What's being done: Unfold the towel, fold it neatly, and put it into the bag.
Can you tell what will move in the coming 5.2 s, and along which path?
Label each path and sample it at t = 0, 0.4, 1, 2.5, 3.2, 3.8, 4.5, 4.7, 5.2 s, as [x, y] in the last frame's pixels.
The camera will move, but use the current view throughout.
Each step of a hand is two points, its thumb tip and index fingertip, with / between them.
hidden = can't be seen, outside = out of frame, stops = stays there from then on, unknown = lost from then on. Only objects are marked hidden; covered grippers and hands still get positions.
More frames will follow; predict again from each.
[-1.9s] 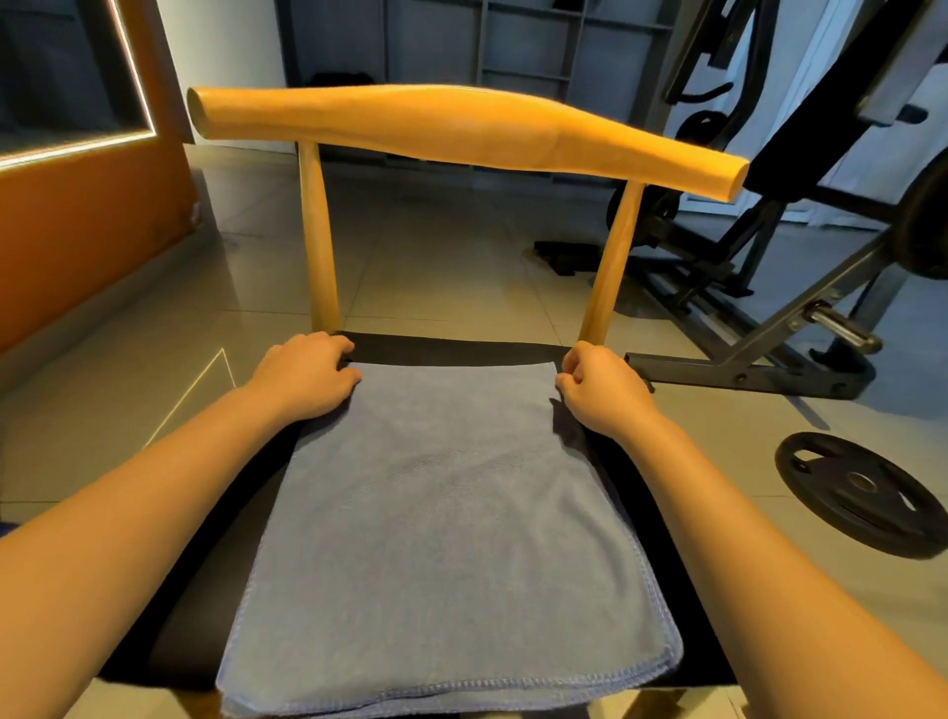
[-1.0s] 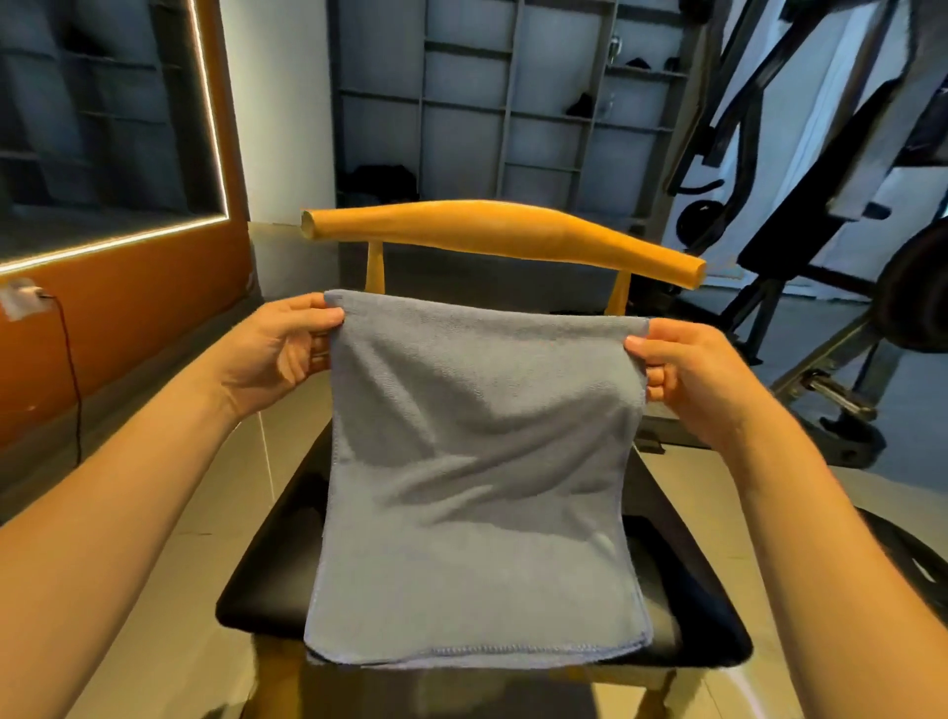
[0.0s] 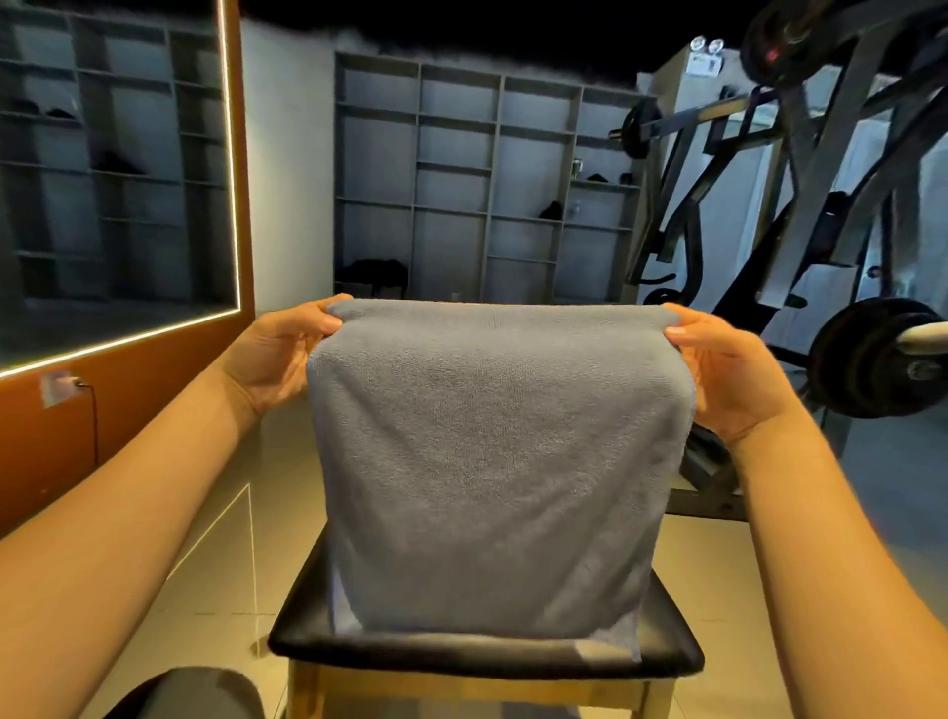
blue-grey towel: [496, 467] [484, 565] [482, 558] [485, 564] [485, 567] [490, 569] [457, 552] [456, 543] [460, 538]
left hand: [346, 328]/[369, 313] [395, 416]/[392, 415] [408, 444]/[407, 447] [367, 564]/[367, 563] [412, 512]/[407, 494] [420, 518]/[408, 510] [390, 558]/[372, 543] [387, 560]/[395, 559] [387, 570]/[398, 567]
right hand: [657, 337]/[623, 322] [588, 418]/[586, 422] [564, 453]/[559, 457] [612, 585]/[604, 587] [573, 526]/[586, 534] [568, 526]/[571, 525] [473, 492]/[472, 491] [456, 548]/[460, 554] [441, 615]/[440, 606]

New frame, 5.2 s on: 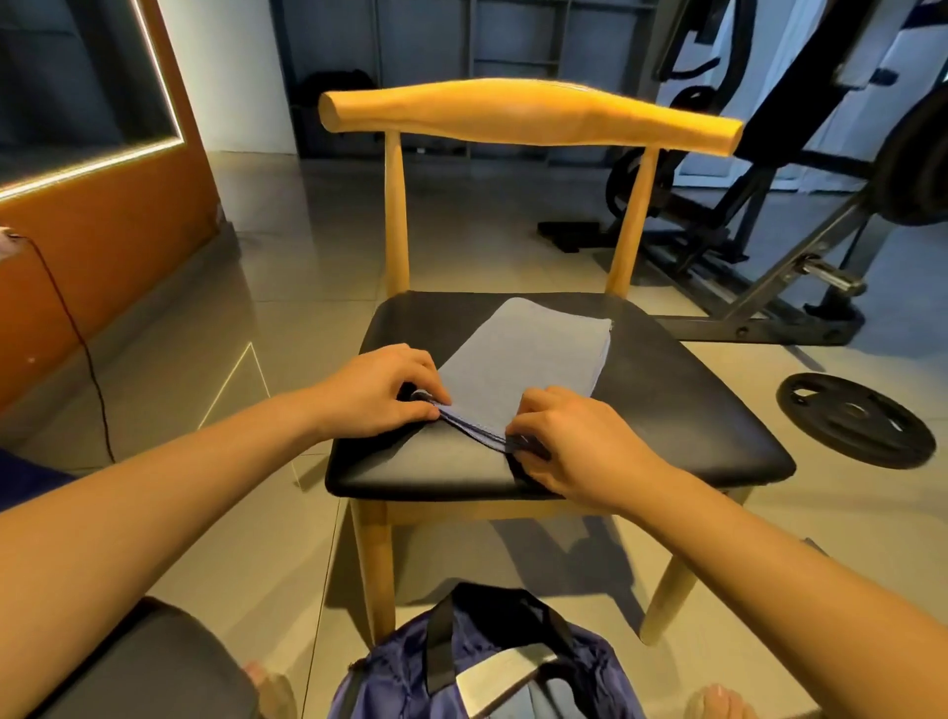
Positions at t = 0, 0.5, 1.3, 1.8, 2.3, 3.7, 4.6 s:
left hand: [442, 407]/[454, 403] [449, 384]/[443, 400] [448, 387]/[437, 390] [429, 376]/[430, 396] [474, 422]/[476, 399] [466, 376]/[460, 393] [467, 374]/[465, 388]
right hand: [514, 447]/[509, 438] [514, 419]/[529, 428] [552, 437]/[559, 445] [562, 442]/[558, 442] [561, 425]/[558, 432] [561, 413]/[580, 436] [563, 406]/[580, 426]

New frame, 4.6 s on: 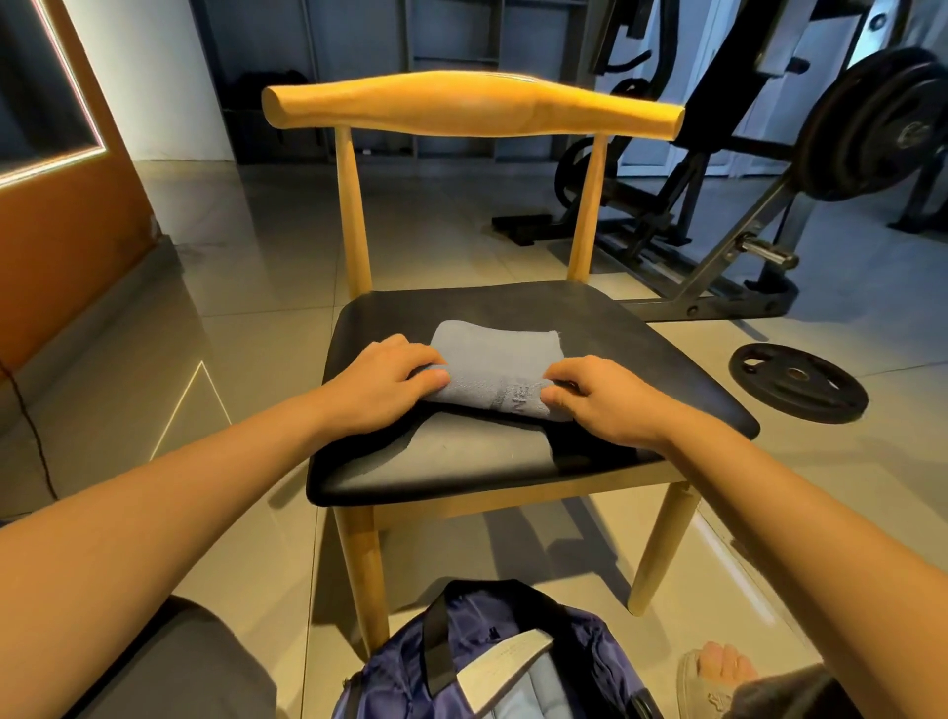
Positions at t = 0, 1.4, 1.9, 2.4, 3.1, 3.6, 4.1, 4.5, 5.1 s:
blue-grey towel: [496, 371] [497, 359] [500, 353] [504, 347] [503, 339] [500, 346] [534, 393] [580, 489] [571, 576]
left hand: [445, 368]/[443, 383] [487, 354]/[481, 346] [491, 332]/[493, 333] [496, 323]/[498, 339] [492, 312]/[476, 332] [504, 318]/[469, 349] [518, 342]/[492, 354] [551, 402]/[531, 410] [558, 500]/[540, 512]
right hand: [542, 391]/[560, 409] [511, 357]/[507, 352] [516, 354]/[523, 361] [519, 336]/[521, 346] [525, 318]/[518, 337] [521, 327]/[514, 331] [519, 389]/[515, 340] [535, 478]/[527, 451] [560, 582]/[558, 556]

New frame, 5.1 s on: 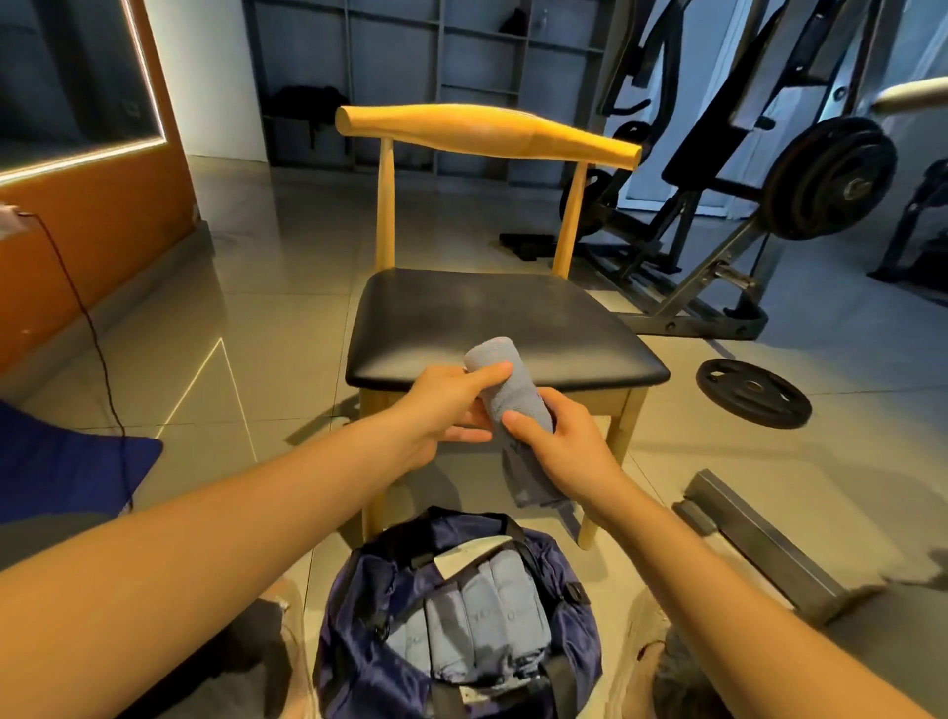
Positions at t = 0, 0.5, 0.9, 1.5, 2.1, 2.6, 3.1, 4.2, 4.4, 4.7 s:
blue-grey towel: [515, 415] [532, 514] [493, 543] [447, 610] [496, 614] [444, 618] [410, 615] [415, 651] stops
navy duffel bag: [459, 623] [459, 623] [459, 623] [459, 623] [459, 623] [459, 623] [459, 623] [459, 623] [478, 647] [477, 645]
left hand: [511, 365]/[501, 385] [538, 464]/[533, 459] [486, 495]/[476, 481] [455, 548]/[457, 543] [453, 586]/[442, 564] [422, 531]/[423, 533] [408, 548]/[409, 554] [418, 652]/[415, 592] [421, 669]/[417, 595] [427, 676]/[419, 591]
right hand: [507, 413]/[508, 403] [536, 498]/[500, 505] [488, 572]/[488, 560] [433, 597]/[446, 579] [502, 603]/[505, 593] [447, 605]/[455, 594] [411, 586]/[425, 579] [452, 705]/[457, 699] [462, 718]/[460, 701] [443, 699]/[454, 692]

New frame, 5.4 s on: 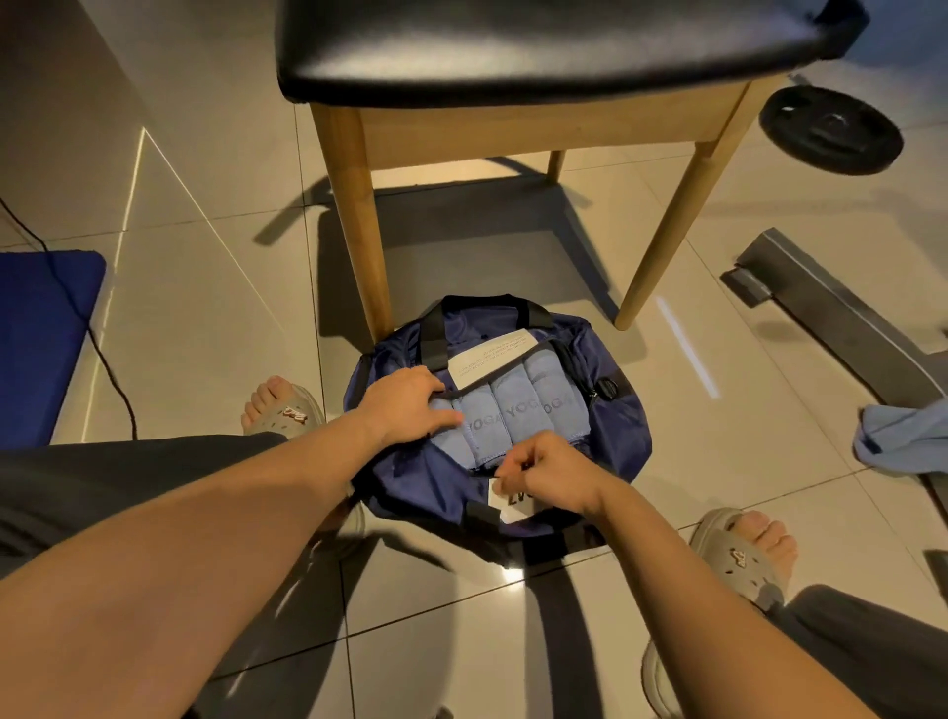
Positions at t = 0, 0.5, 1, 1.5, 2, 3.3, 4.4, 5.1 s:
blue-grey towel: [450, 434] [440, 416] [440, 416] hidden hidden hidden hidden hidden
blue-grey towel: [904, 437] [904, 437] [904, 437] [904, 437] [907, 445] outside [558, 35] outside
navy duffel bag: [499, 427] [504, 419] [535, 420] [522, 196] stops
left hand: [465, 420]/[444, 393] [424, 375]/[426, 391] [571, 325]/[565, 333] [841, 361]/[834, 361] [920, 449]/[882, 435] outside outside outside
right hand: [499, 487]/[503, 494] [508, 437]/[506, 440] [643, 333]/[640, 343] outside outside outside outside outside

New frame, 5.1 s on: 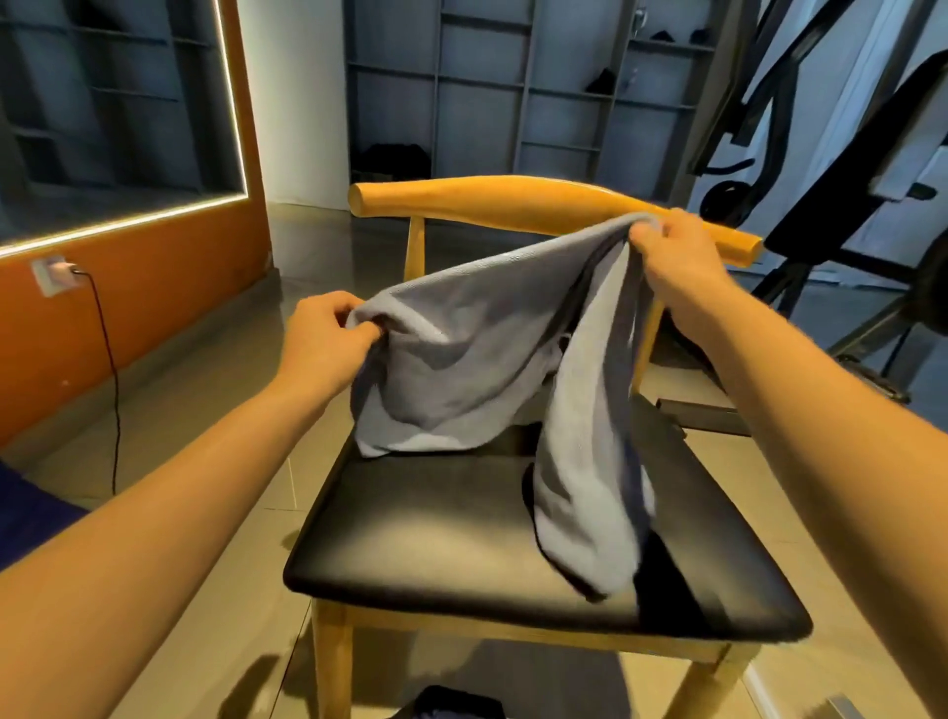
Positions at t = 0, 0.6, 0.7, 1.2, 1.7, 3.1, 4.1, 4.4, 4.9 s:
blue-grey towel: [526, 371] [533, 465] [533, 463] [530, 458] [541, 453] [546, 455] stops
left hand: [374, 321]/[381, 318] [466, 406]/[462, 400] [472, 408]/[454, 417] [460, 379]/[467, 398] [456, 368]/[465, 385] [530, 291]/[529, 306] [545, 321]/[549, 334] [545, 325]/[554, 333] [544, 328]/[557, 334]
right hand: [636, 223]/[631, 245] [634, 419]/[614, 429] [655, 421]/[627, 427] [629, 457]/[605, 454] [659, 396]/[662, 409] [594, 316]/[586, 309] [557, 321]/[563, 339] [551, 326]/[552, 340] [551, 319]/[549, 327]

